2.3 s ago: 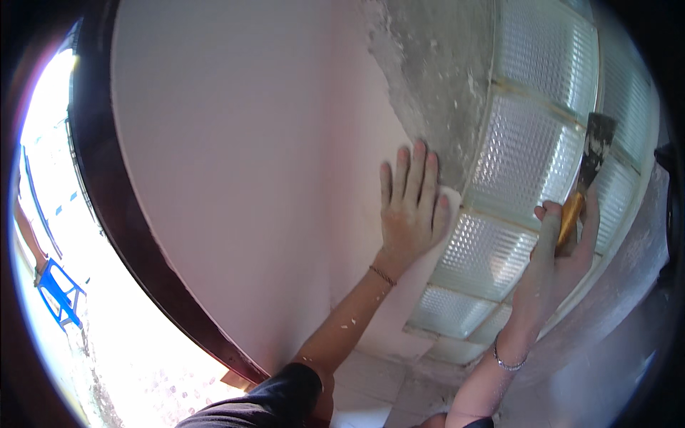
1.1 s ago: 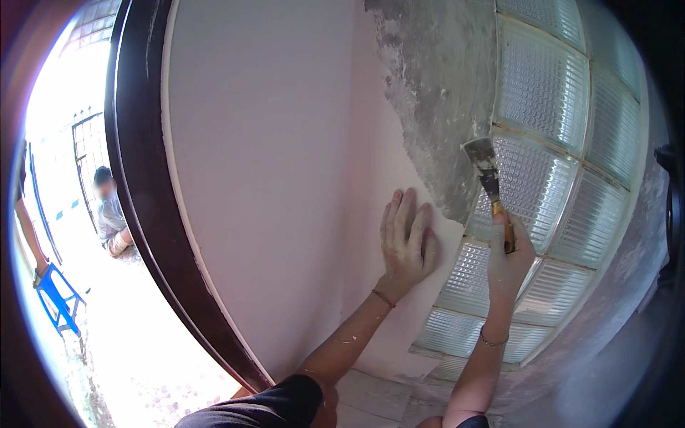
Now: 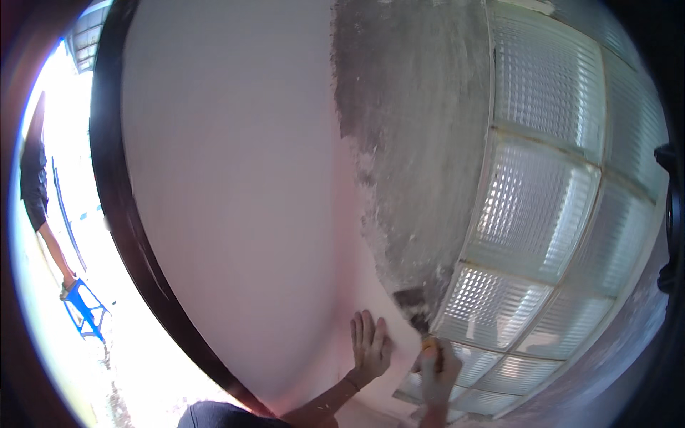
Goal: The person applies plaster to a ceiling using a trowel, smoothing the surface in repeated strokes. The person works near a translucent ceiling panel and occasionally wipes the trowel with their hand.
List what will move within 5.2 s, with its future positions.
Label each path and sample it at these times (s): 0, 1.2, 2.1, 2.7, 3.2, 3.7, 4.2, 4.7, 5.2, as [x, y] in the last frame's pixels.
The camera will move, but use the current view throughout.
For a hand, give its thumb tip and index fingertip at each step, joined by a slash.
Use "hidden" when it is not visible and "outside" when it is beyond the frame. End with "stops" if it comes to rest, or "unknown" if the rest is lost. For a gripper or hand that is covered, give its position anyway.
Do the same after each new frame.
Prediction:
metal scraper with orange handle: [424, 333] [466, 216] [390, 202] [383, 229] [386, 214] [371, 234] [385, 225] [379, 227] [367, 244]
left hand: [391, 340]/[378, 315] [359, 331]/[387, 355] [356, 198]/[385, 200] [351, 222]/[378, 232] [356, 206]/[386, 220] [365, 232]/[384, 257] [372, 227]/[394, 228] [377, 233]/[388, 236] [371, 248]/[383, 255]
right hand: [428, 344]/[424, 342] [476, 229]/[472, 221] [389, 199]/[383, 180] [389, 237]/[381, 198] [395, 216]/[383, 188] [388, 232]/[382, 218] [402, 239]/[392, 213] [398, 242]/[386, 214] [379, 266]/[377, 242]

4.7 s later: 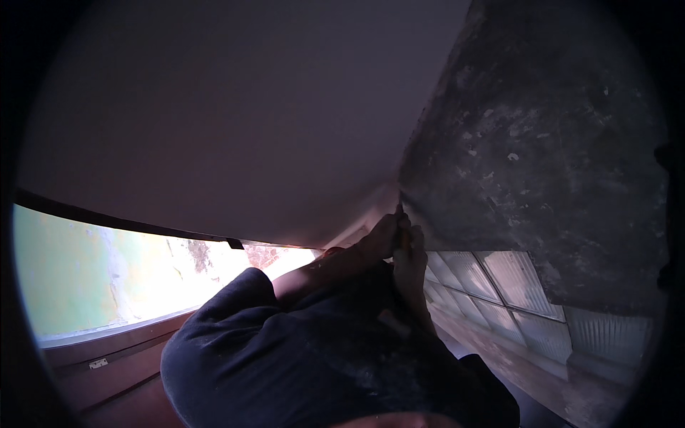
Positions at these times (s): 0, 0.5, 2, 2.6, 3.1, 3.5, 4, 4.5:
left hand: [403, 214]/[406, 222] [398, 216]/[403, 221] [399, 210]/[404, 211] [401, 208]/[406, 208] [404, 209]/[407, 214] [398, 209]/[403, 210] stops

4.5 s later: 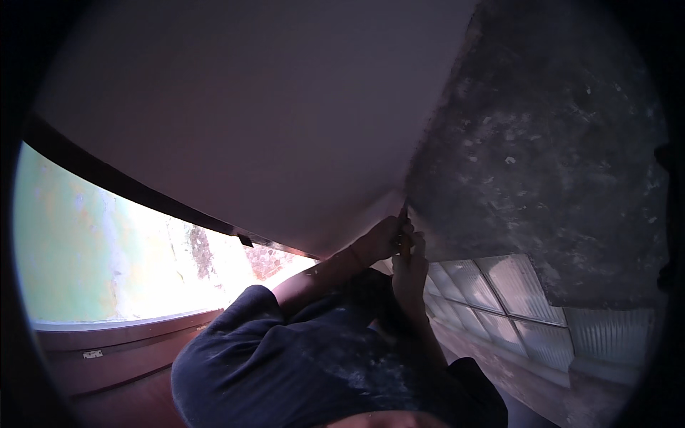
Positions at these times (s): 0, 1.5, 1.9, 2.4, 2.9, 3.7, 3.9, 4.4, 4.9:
left hand: [401, 216]/[406, 218] [405, 216]/[406, 228] [405, 225]/[405, 230] [399, 212]/[402, 218] [400, 215]/[402, 224] [402, 211]/[406, 227] [396, 205]/[402, 220] [404, 213]/[419, 228] [403, 209]/[411, 223]

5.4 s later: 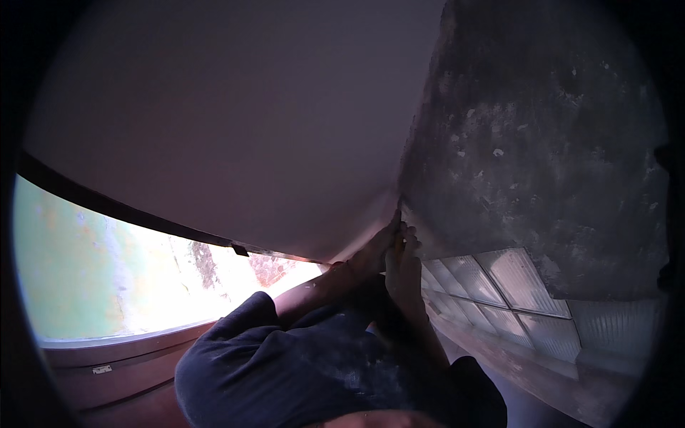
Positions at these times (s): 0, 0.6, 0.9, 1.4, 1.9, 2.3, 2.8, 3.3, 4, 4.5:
left hand: [395, 207]/[406, 223] [394, 203]/[406, 222] [395, 203]/[409, 218] [395, 200]/[408, 222] [393, 201]/[405, 221] [390, 200]/[403, 220] [392, 200]/[409, 218] [395, 199]/[412, 220] [390, 197]/[406, 223] [390, 193]/[406, 220]

